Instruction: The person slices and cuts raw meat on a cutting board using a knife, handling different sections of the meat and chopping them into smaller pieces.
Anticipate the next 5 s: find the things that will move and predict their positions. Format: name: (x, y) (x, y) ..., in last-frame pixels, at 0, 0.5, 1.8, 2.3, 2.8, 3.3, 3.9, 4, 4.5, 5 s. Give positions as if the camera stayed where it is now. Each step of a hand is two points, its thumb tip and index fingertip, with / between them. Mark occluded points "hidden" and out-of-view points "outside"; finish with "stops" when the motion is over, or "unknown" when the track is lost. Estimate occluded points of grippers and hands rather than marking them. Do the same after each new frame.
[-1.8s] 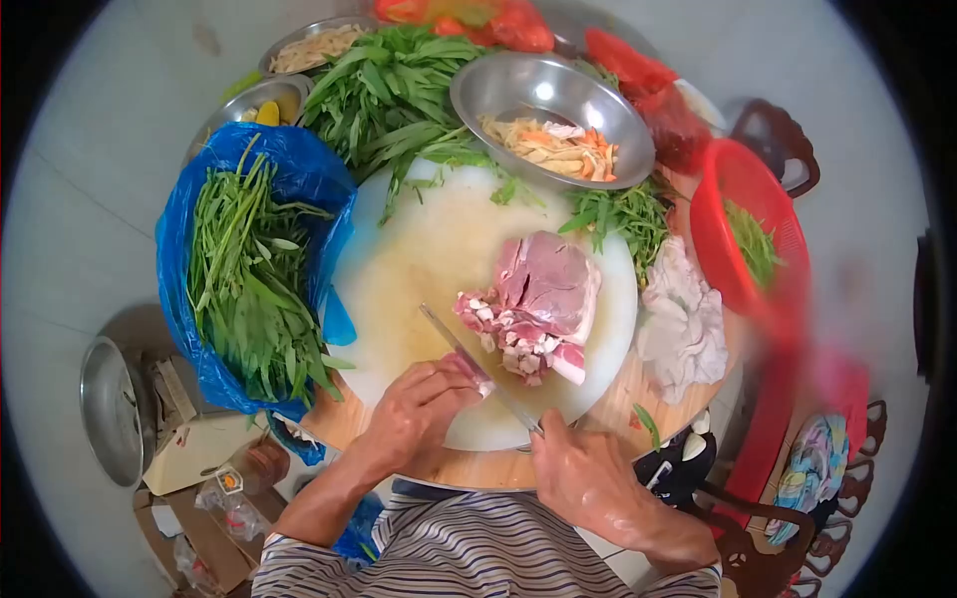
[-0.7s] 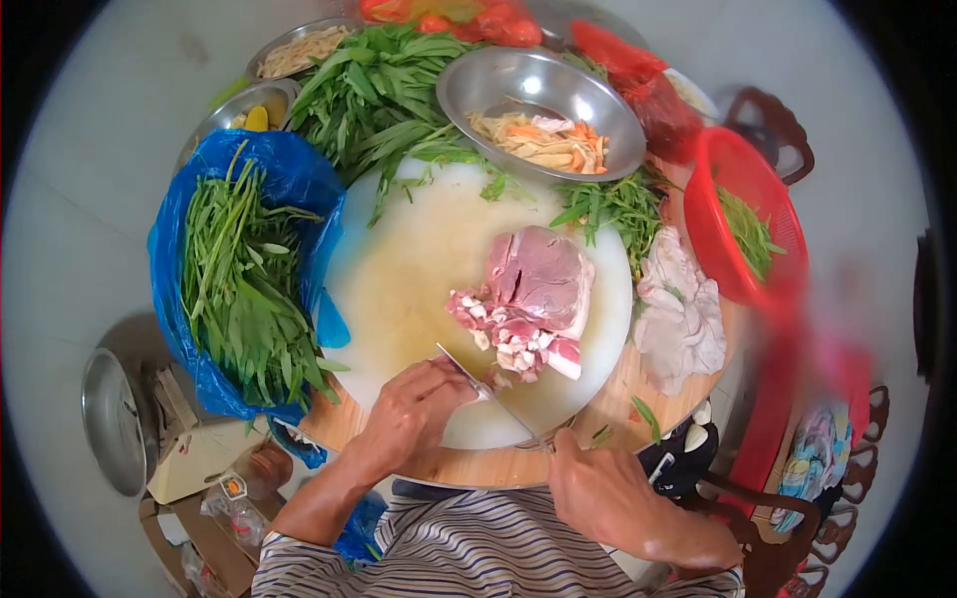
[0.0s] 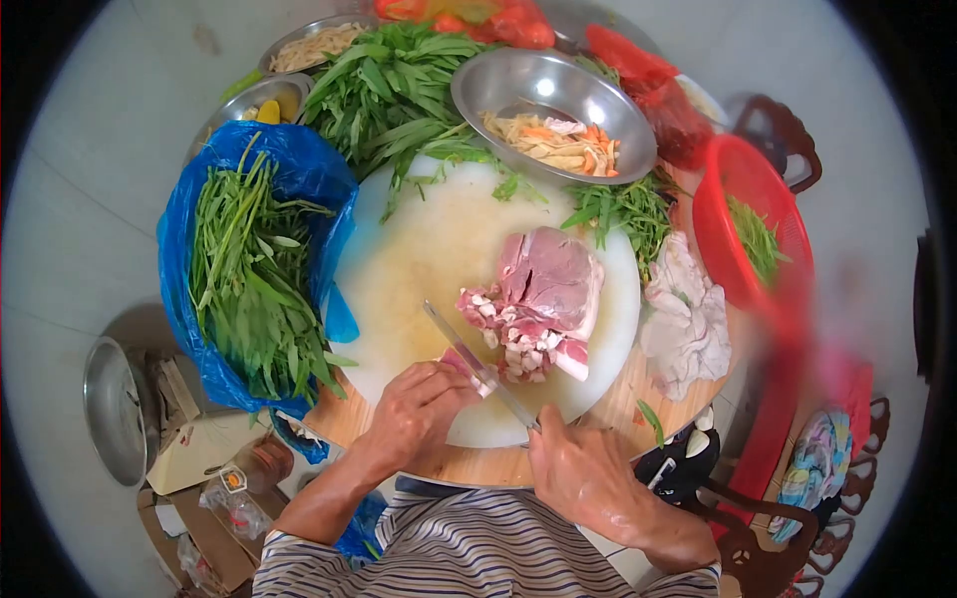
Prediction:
steel cleaver: (483, 369) (459, 329) (490, 389) (488, 317) (484, 379) (470, 348) (470, 374) (485, 394) (454, 368) (457, 366)
right hand: (536, 441)/(552, 435) (510, 404)/(522, 395) (546, 464)/(556, 447) (530, 401)/(542, 383) (533, 449)/(551, 444) (521, 419)/(532, 412) (525, 446)/(543, 442) (536, 462)/(552, 456) (519, 448)/(525, 431) (520, 441)/(526, 427)

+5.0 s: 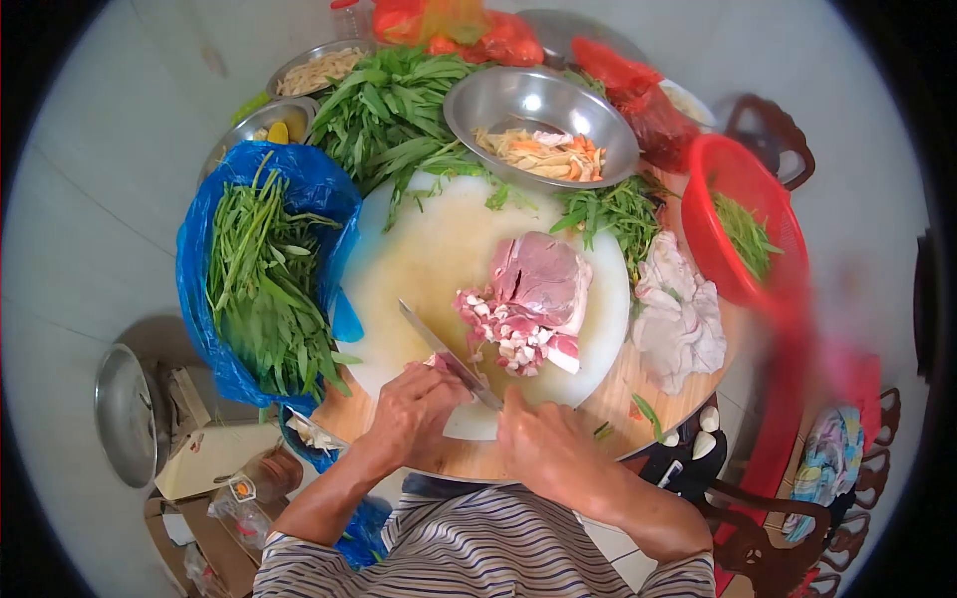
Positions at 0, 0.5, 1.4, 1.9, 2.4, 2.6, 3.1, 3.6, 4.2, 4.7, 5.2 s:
steel cleaver: (453, 359) (480, 370) (481, 336) (455, 369) (465, 383) (468, 388) (471, 395) (466, 378) (477, 359) (453, 371) (472, 340)
right hand: (513, 430)/(520, 416) (538, 441)/(555, 439) (541, 399)/(554, 391) (515, 423)/(530, 420) (521, 438)/(538, 431) (531, 452)/(541, 441) (531, 459)/(541, 441) (530, 430)/(539, 423) (523, 423)/(541, 420) (505, 437)/(519, 431) (521, 404)/(537, 394)

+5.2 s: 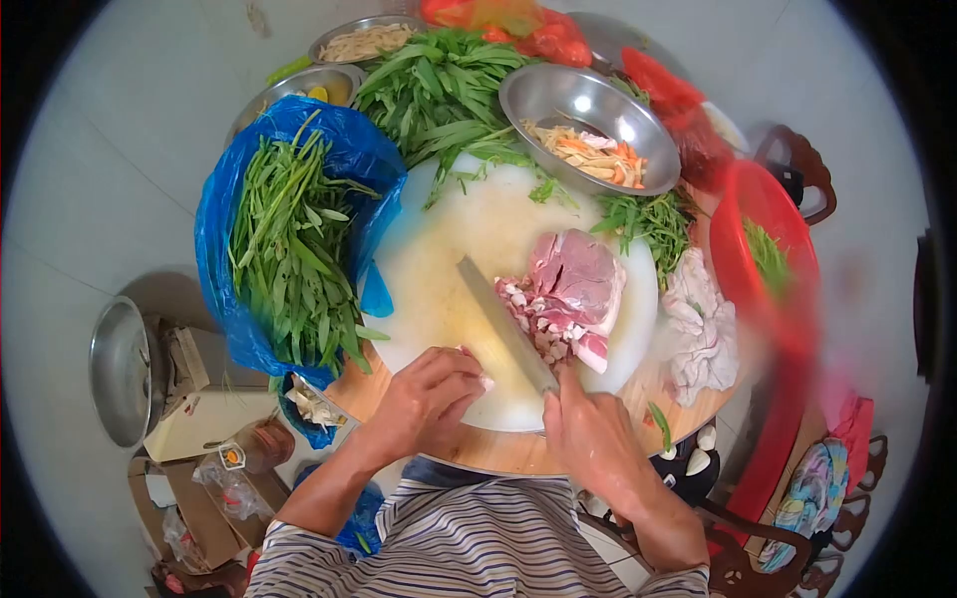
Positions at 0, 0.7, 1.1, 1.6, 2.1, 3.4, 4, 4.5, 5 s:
steel cleaver: (508, 329) (483, 354) (478, 357) (477, 362) (495, 384) (476, 363) (484, 374) (491, 381) (484, 371)
right hand: (552, 398)/(567, 390) (531, 424)/(545, 425) (524, 425)/(542, 423) (536, 437)/(545, 427) (551, 458)/(559, 444) (528, 430)/(543, 431) (541, 448)/(551, 437) (537, 450)/(549, 441) (548, 439)/(556, 432)

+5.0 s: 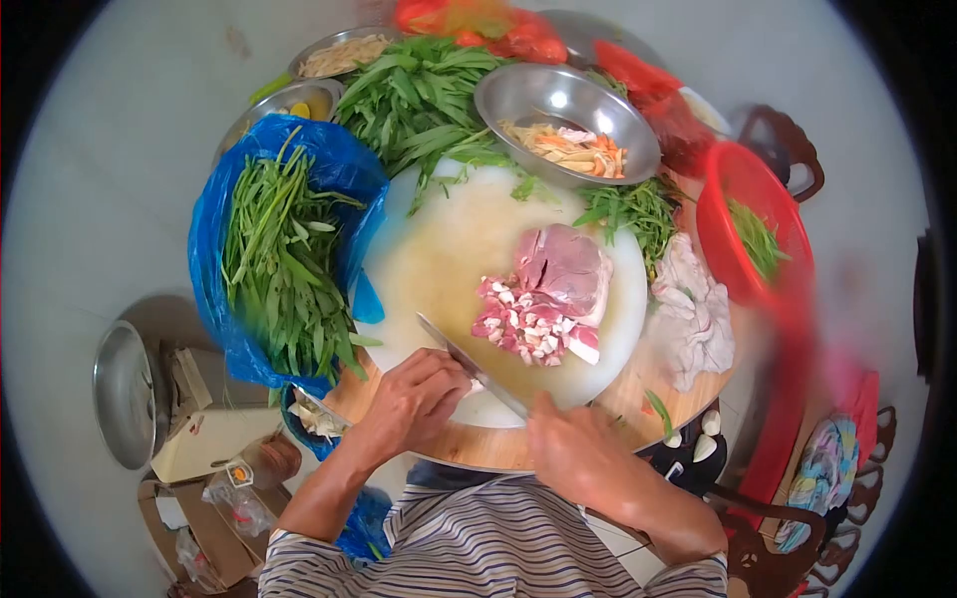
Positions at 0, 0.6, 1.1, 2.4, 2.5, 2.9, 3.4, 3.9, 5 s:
steel cleaver: (476, 369) (519, 343) (510, 354) (497, 377) (496, 374) (510, 361) (510, 356) (493, 370) (471, 323)
strip of raw pork: (467, 375) (471, 366) (463, 364) (448, 373) (449, 375) (459, 365) (458, 373) (454, 369) (451, 363)
left hand: (456, 394)/(462, 386) (482, 390)/(485, 382) (484, 398)/(494, 384) (429, 384)/(431, 371) (439, 386)/(442, 374) (429, 367)/(440, 353) (481, 407)/(482, 395) (466, 424)/(487, 397) (460, 421)/(481, 398)
right hand: (543, 432)/(552, 425) (563, 416)/(580, 413) (552, 423)/(569, 422) (545, 436)/(562, 433) (545, 435)/(562, 432) (553, 430)/(568, 428) (553, 422)/(570, 422) (541, 432)/(559, 430) (519, 392)/(531, 377)

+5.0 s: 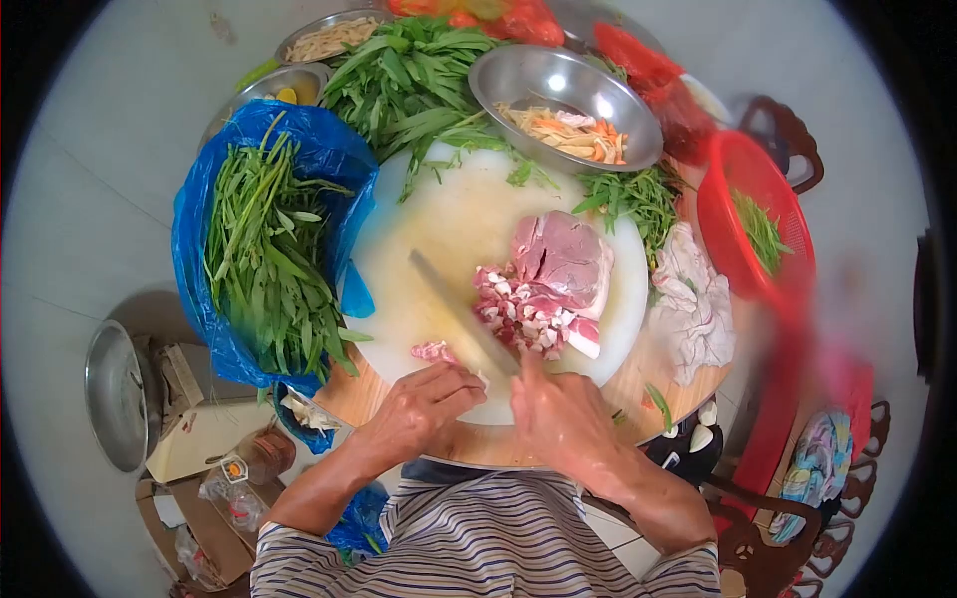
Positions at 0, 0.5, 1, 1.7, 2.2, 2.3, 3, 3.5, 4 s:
steel cleaver: (467, 317) (491, 381) (453, 342) (472, 364) (455, 343) (440, 329) (477, 355) (467, 361) (469, 367)
left hand: (456, 418)/(478, 395) (456, 416)/(478, 393) (456, 410)/(477, 393) (452, 411)/(475, 388) (453, 414)/(477, 390) (455, 413)/(476, 392) (423, 384)/(434, 379) (442, 392)/(460, 377) (441, 390)/(459, 377)
right hand: (518, 389)/(530, 373) (549, 454)/(563, 440) (519, 406)/(532, 398) (529, 428)/(546, 424) (507, 416)/(524, 407) (494, 401)/(511, 395) (531, 427)/(548, 425) (517, 433)/(535, 428) (527, 441)/(544, 434)

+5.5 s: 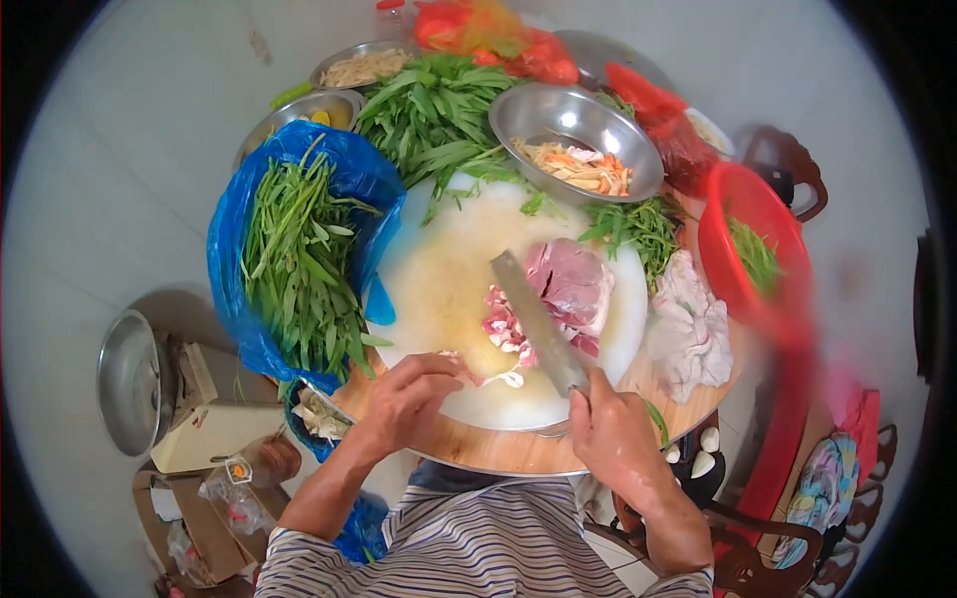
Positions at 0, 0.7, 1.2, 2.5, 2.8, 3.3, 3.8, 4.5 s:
steel cleaver: (538, 326) (458, 360) (431, 317) (569, 311) (517, 341) (516, 343) (511, 325) (519, 379)
strip of raw pork: (464, 368) (436, 356) hidden hidden hidden hidden hidden hidden
small fatty pork chunk: (583, 344) (583, 344) (583, 344) (462, 321) (430, 338) (494, 375) (492, 378) (504, 378)
left hand: (450, 390)/(459, 387) (435, 366)/(438, 357) (439, 369)/(439, 359) (437, 313)/(426, 283) (428, 340)/(405, 309) (481, 397)/(496, 380) (475, 392)/(480, 371) (483, 404)/(502, 383)
right hand: (573, 398)/(588, 398) (509, 423)/(522, 420) (478, 371)/(492, 364) (606, 379)/(613, 380) (564, 390)/(575, 388) (565, 399)/(576, 398) (558, 386)/(571, 384) (570, 439)/(583, 432)

